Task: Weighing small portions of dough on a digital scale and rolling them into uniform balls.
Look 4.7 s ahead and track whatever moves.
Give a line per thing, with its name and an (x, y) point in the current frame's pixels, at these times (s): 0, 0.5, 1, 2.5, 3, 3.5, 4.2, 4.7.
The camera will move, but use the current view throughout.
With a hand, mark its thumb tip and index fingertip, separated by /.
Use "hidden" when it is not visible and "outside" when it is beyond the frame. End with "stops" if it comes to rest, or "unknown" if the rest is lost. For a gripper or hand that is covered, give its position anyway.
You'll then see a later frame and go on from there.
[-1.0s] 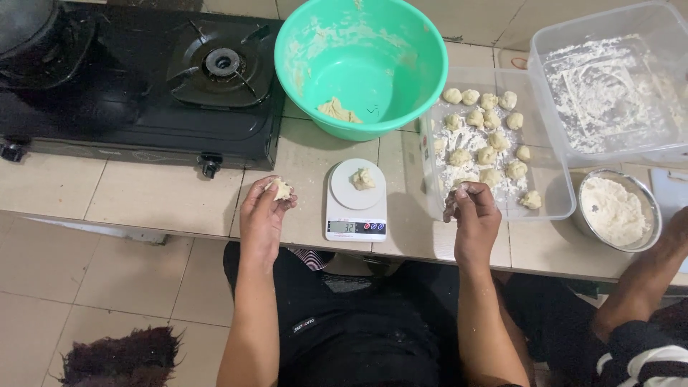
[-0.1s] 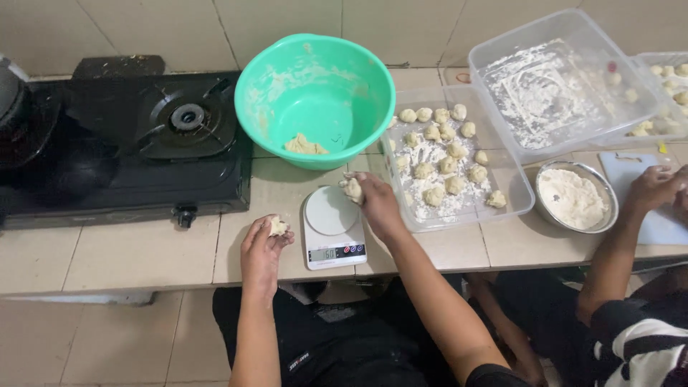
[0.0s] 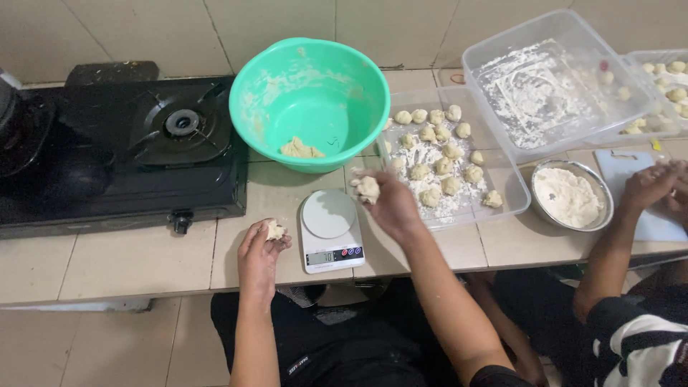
small dough ball: (368, 189) (465, 205) (463, 193) stops
sticky dough piece: (274, 230) (268, 230) (305, 225) hidden hidden hidden (316, 239) (327, 229)
left hand: (265, 226)/(274, 221) (259, 227)/(266, 221) (299, 224)/(304, 210) (267, 231)/(297, 207) (267, 235)/(299, 214) (275, 234)/(329, 227) (323, 237)/(311, 206) (288, 230)/(314, 206)
right hand: (375, 173)/(357, 170) (474, 198)/(472, 177) (401, 200)/(396, 178) (329, 240)/(318, 230) (375, 185)/(368, 183) (328, 228)/(324, 226) (312, 243)/(307, 235) (334, 224)/(326, 211)

